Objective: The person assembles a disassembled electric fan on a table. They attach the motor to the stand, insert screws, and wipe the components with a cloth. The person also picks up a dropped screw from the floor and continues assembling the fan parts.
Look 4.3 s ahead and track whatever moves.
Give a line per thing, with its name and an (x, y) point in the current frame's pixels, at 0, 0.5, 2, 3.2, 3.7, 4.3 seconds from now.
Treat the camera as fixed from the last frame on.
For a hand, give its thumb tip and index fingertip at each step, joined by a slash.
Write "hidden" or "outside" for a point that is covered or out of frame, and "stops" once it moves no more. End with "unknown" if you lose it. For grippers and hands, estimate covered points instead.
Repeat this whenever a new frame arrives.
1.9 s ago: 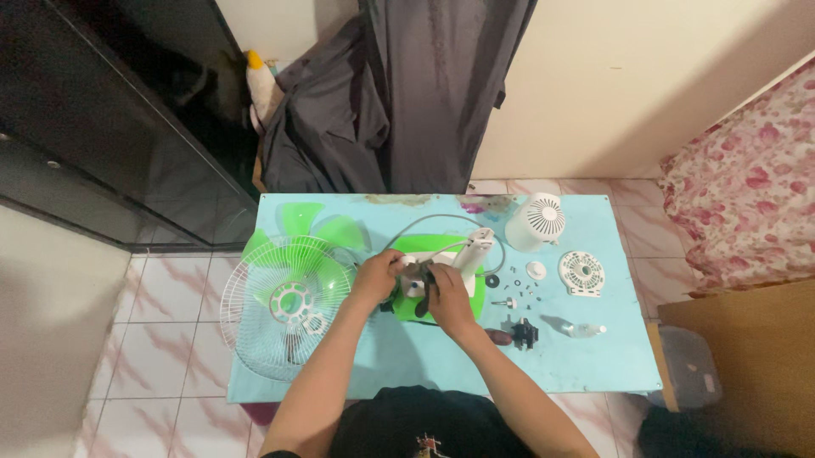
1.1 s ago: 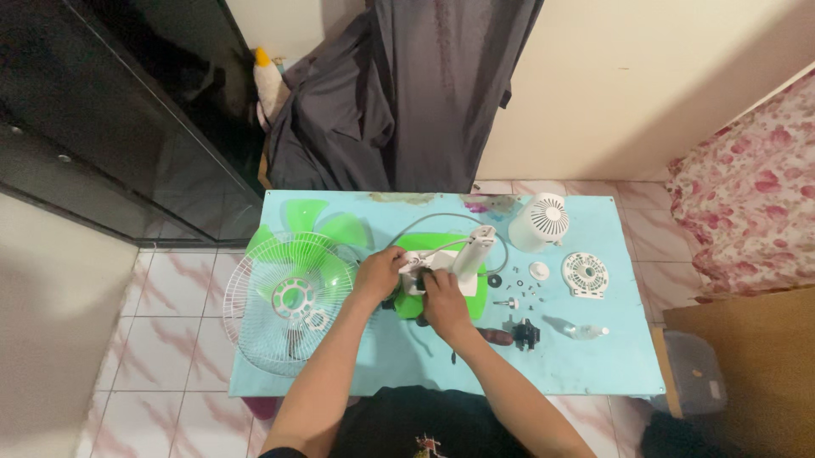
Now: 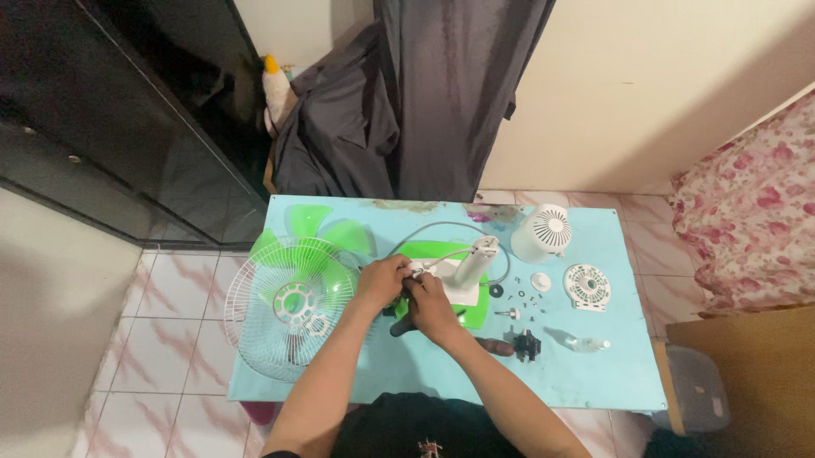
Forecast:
dark cleaning cloth: (406, 309) (430, 300) (442, 291) (425, 300) (478, 279) (488, 272)
metal fan motor with white bracket: (413, 280) (414, 283) (418, 284) (420, 281) (381, 285) (381, 285)
left hand: (409, 269)/(408, 265) (402, 269)/(406, 258) (411, 275)/(418, 261) (413, 276)/(420, 262) (443, 261)/(445, 242) (482, 259)/(480, 232)
right hand: (412, 301)/(405, 283) (443, 294)/(439, 275) (445, 299)/(445, 281) (431, 304)/(420, 285) (485, 291)/(493, 273) (500, 274)/(509, 259)

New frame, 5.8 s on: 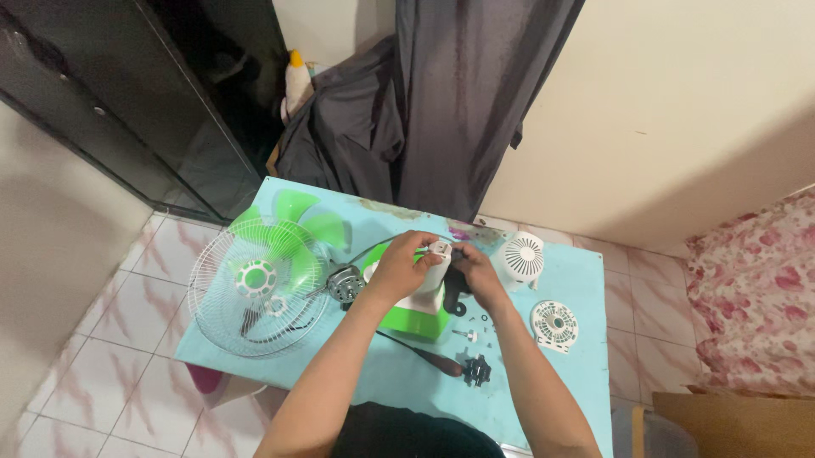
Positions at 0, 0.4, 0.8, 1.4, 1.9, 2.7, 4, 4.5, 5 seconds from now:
dark cleaning cloth: (455, 282) (446, 289) (429, 313) (411, 317) (421, 305) (428, 304) (414, 302) stops
right hand: (455, 264)/(447, 251) (439, 253)/(430, 252) (441, 295)/(444, 284) (428, 302)/(441, 307) (424, 306)/(432, 294) (433, 304)/(438, 286) (440, 287)/(438, 289) (439, 287)/(438, 288) (433, 290)/(443, 287)

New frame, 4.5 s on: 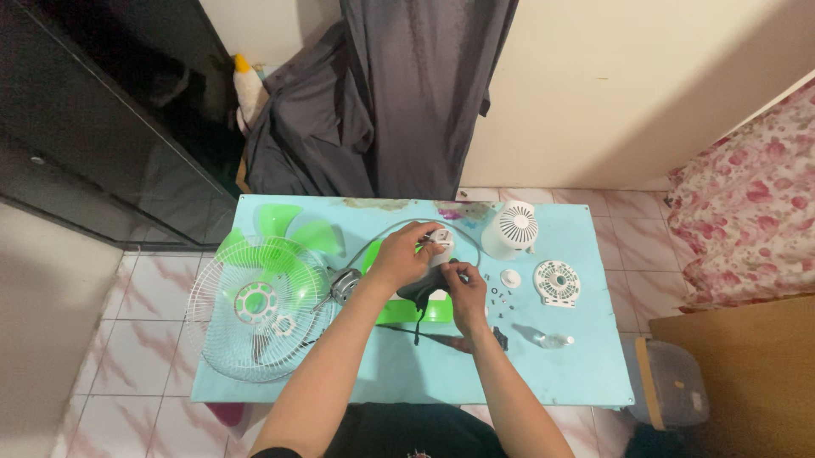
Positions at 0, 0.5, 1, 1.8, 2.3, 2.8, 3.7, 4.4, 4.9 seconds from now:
dark cleaning cloth: (424, 288) (426, 288) (422, 297) (409, 298) (412, 299) (461, 270) (455, 284) (434, 302) (425, 304)
right hand: (447, 268)/(446, 269) (443, 273)/(452, 268) (431, 284)/(442, 285) (418, 280)/(430, 288) (430, 289)/(438, 290) (464, 268)/(472, 255) (448, 287)/(455, 270) (399, 309)/(392, 297) (401, 327)/(384, 314)

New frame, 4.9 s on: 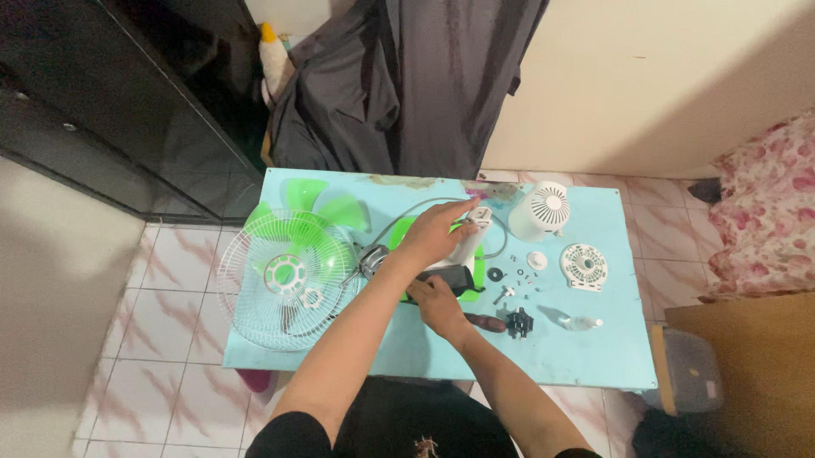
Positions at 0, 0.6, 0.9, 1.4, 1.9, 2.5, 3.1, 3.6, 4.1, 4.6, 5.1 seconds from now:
dark cleaning cloth: (448, 279) (436, 275) (473, 279) (462, 282) (428, 299) (385, 279) (428, 294) (463, 310) (450, 283) stops
metal fan motor with white bracket: (374, 261) (374, 261) (374, 261) (374, 261) (374, 261) (367, 261) (384, 255) (423, 270) (419, 268) (420, 264) (418, 260)
left hand: (475, 229)/(473, 198) (395, 322)/(399, 298) (397, 318)/(399, 297) (396, 314)/(400, 299) (342, 289)/(335, 277) (331, 289)/(332, 275) (342, 256)/(348, 242) (416, 262)/(419, 257) (414, 260)/(413, 257) (417, 261)/(417, 255) (408, 265)/(409, 260)
right hand: (423, 300)/(407, 286) (412, 300)/(398, 286) (461, 301)/(448, 284) (448, 298)/(435, 287) (434, 273)/(428, 262) (380, 275)/(387, 275) (406, 257)/(415, 255) (447, 273)/(445, 273) (450, 278)/(459, 264) (455, 277)/(465, 268) (454, 285)/(460, 273)

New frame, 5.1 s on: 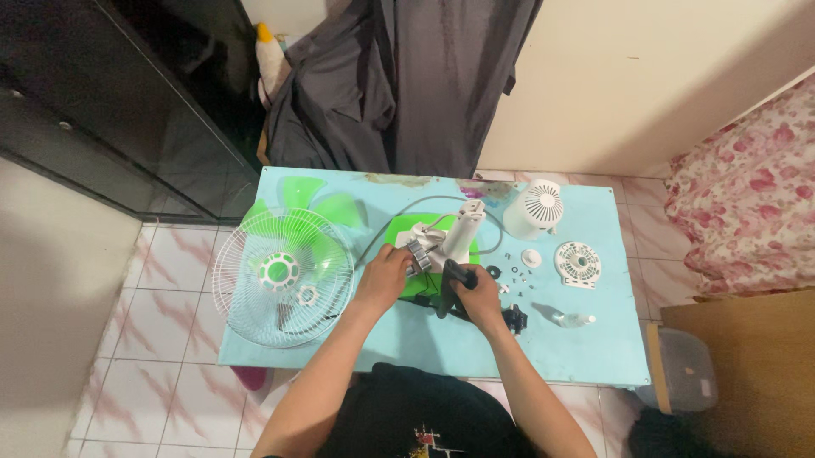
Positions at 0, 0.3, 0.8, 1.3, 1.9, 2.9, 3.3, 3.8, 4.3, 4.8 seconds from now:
dark cleaning cloth: (452, 282) (450, 283) (423, 266) (421, 255) (438, 274) (433, 265) (437, 273) (425, 265) (410, 286) (431, 278)
right hand: (453, 282)/(459, 270) (451, 281)/(455, 271) (429, 278)/(418, 256) (425, 260)/(423, 240) (442, 278)/(445, 259) (435, 265)/(432, 248) (444, 274)/(436, 256) (425, 285)/(423, 258) (412, 297)/(407, 273) (436, 292)/(433, 270)

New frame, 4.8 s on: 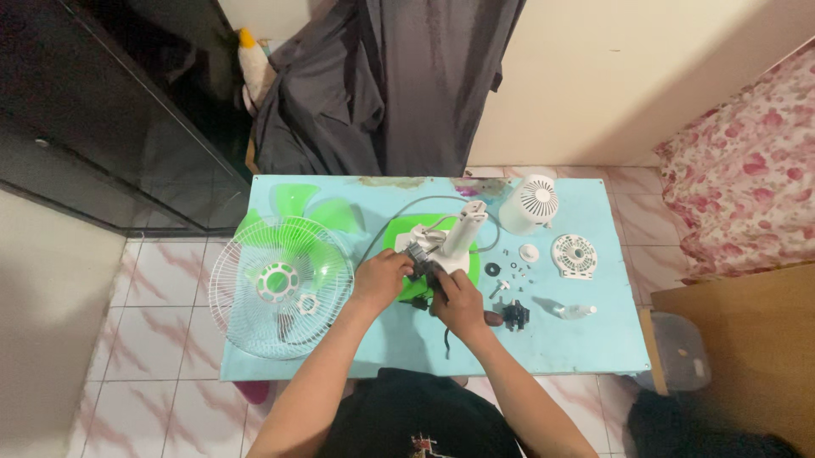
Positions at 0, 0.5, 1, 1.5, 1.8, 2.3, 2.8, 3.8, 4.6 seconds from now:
dark cleaning cloth: (434, 279) (438, 280) (432, 269) (441, 285) (427, 263) (430, 261) (423, 264) (446, 266) (419, 256)
right hand: (440, 292)/(436, 270) (448, 290)/(439, 269) (442, 276)/(439, 255) (449, 287)/(442, 265) (435, 281)/(431, 259) (434, 270)/(432, 249) (423, 271)/(417, 251) (448, 277)/(450, 254) (427, 279)/(420, 252)

